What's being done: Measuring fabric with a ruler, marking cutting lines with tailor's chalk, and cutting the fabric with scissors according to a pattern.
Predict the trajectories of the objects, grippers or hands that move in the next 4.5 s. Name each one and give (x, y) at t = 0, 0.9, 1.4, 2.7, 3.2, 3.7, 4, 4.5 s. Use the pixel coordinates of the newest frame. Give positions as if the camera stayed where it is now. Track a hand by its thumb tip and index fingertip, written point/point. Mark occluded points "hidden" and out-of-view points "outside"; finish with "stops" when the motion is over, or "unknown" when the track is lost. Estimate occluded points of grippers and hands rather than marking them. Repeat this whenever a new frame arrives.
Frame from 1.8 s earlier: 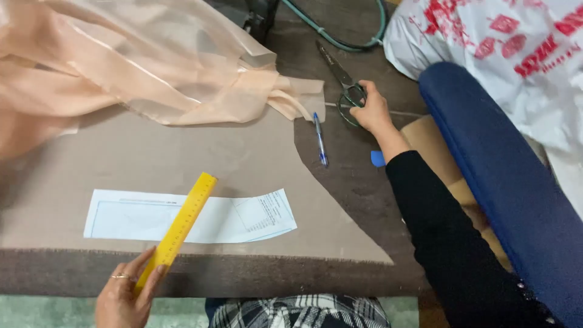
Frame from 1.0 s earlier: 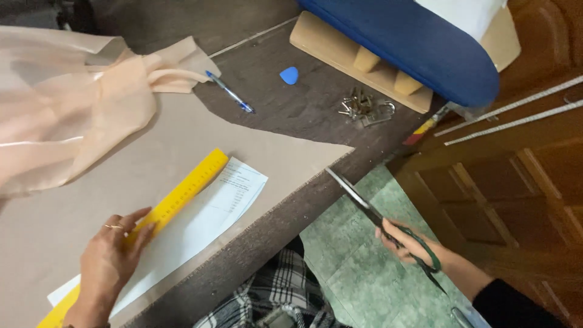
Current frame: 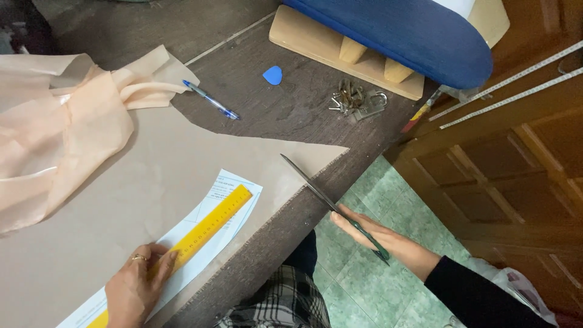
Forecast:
green-handled scissors: (335, 209) (312, 194) (313, 187) (311, 112) stops
yellow ruler: (175, 255) (179, 257) (182, 254) (13, 303) outside (276, 115) (287, 120) (279, 124)
sheer peach fabric: (105, 173) (105, 173) (105, 173) (105, 173) (105, 173) (105, 173) (105, 173) (25, 240)
left hand: (173, 255)/(163, 258) (170, 258)/(161, 262) (171, 257)/(161, 261) (10, 291)/(8, 306) outside outside outside outside
right hand: (336, 214)/(339, 202) (304, 195)/(318, 190) (300, 186)/(317, 184) (321, 131)/(322, 110) (177, 262)/(150, 214) (303, 151)/(314, 135) (304, 144)/(313, 127) (291, 187)/(287, 178)

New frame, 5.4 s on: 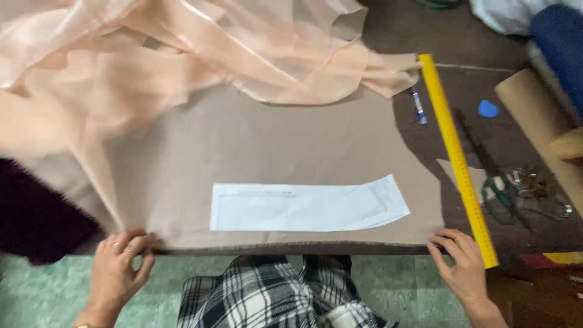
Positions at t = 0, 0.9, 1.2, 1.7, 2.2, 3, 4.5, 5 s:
white paper pattern piece: (310, 208) (310, 208) (310, 208) (310, 208) (310, 208) (303, 211) (505, 155) (502, 147)
sheer peach fabric: (219, 109) (274, 120) (274, 120) (210, 118) (212, 104) (212, 104) (208, 128) (238, 116)
left hand: (150, 250)/(157, 240) (178, 206)/(172, 183) (103, 237)/(80, 232) (100, 204)/(100, 209) (200, 219)/(188, 211) (224, 218)/(203, 205) (162, 234)/(153, 238) unknown
right hand: (430, 245)/(431, 240) (442, 205)/(440, 186) (456, 234)/(451, 225) (436, 242)/(432, 232) (403, 204)/(411, 189) (382, 202)/(394, 184) (478, 162)/(478, 160) (529, 185)/(533, 182)

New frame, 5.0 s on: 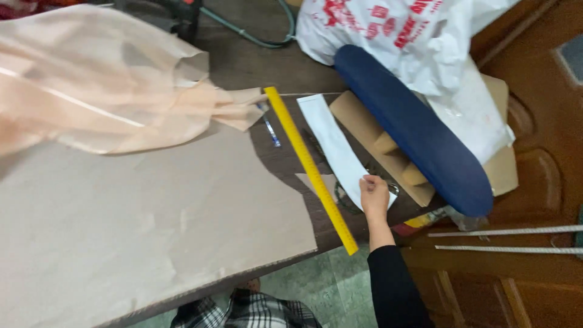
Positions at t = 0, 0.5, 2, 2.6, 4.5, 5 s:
white paper pattern piece: (339, 155) (325, 154) stops
sheer peach fabric: (76, 175) (114, 156) outside (42, 162) (164, 53) outside
right hand: (361, 181)/(363, 178) (302, 192)/(302, 190) (191, 86)/(193, 86) (245, 131)/(245, 138) (304, 22)/(303, 24) outside

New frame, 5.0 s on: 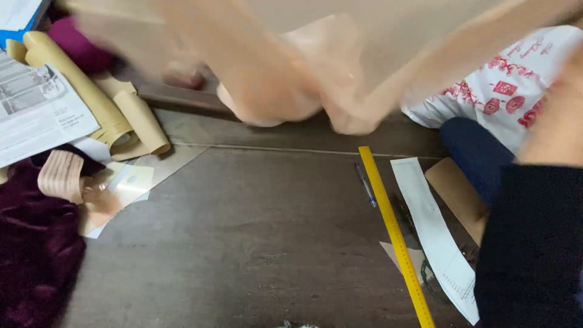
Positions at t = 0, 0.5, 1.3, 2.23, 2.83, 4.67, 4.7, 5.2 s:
sheer peach fabric: (310, 55) (288, 142) (274, 189) (269, 196) (273, 201) (282, 202) (282, 207) (285, 198)
right hand: (543, 23)/(548, 19) (471, 215)/(463, 205) (426, 301)/(426, 294) (395, 150)/(394, 153) (381, 176)/(389, 166) (466, 287)/(473, 295) (464, 286)/(473, 294) (376, 208)/(402, 197)

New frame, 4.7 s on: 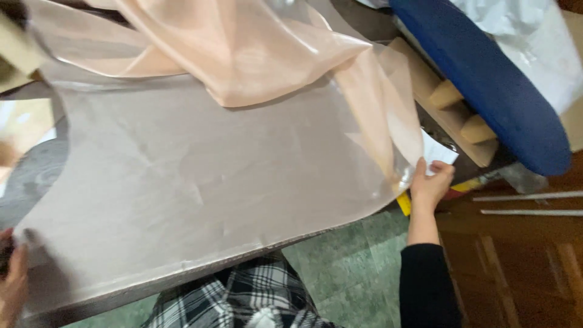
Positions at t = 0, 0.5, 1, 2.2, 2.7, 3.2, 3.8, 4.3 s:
sheer peach fabric: (232, 128) (233, 117) (232, 118) (221, 86) (226, 97) (217, 116) (224, 121) (223, 114)
left hand: (17, 249)/(8, 234) (100, 142)/(83, 123) (86, 109)/(80, 115) unknown
right hand: (422, 160)/(431, 164) (333, 107)/(357, 88) (363, 88)/(362, 94) (366, 104)/(371, 102) (407, 112)/(408, 110) (405, 174)/(405, 176) (387, 182)/(384, 173) (362, 132)/(375, 112)

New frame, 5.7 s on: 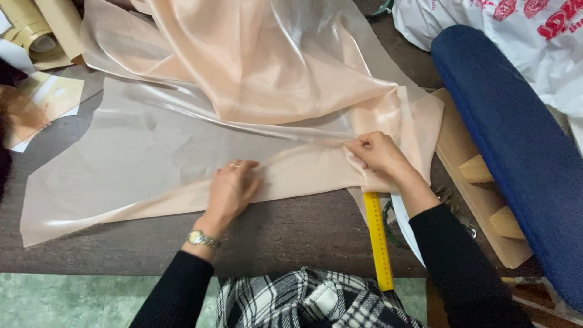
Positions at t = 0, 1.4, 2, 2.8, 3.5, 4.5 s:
white paper pattern piece: (406, 223) (406, 223) (406, 184) (447, 173) hidden (417, 160)
sheer peach fabric: (246, 118) (236, 120) (224, 107) (226, 113) (214, 105) (207, 104)
left hand: (258, 182)/(258, 166) (280, 241)/(282, 242) (276, 236)/(276, 236) (278, 237)/(278, 238) (276, 238)/(277, 239) (275, 232)/(273, 234)
right hand: (350, 148)/(354, 156) (379, 224)/(372, 225) (402, 181)/(407, 170) (445, 175)/(456, 169) (380, 98)/(377, 97) (427, 171)/(434, 158)

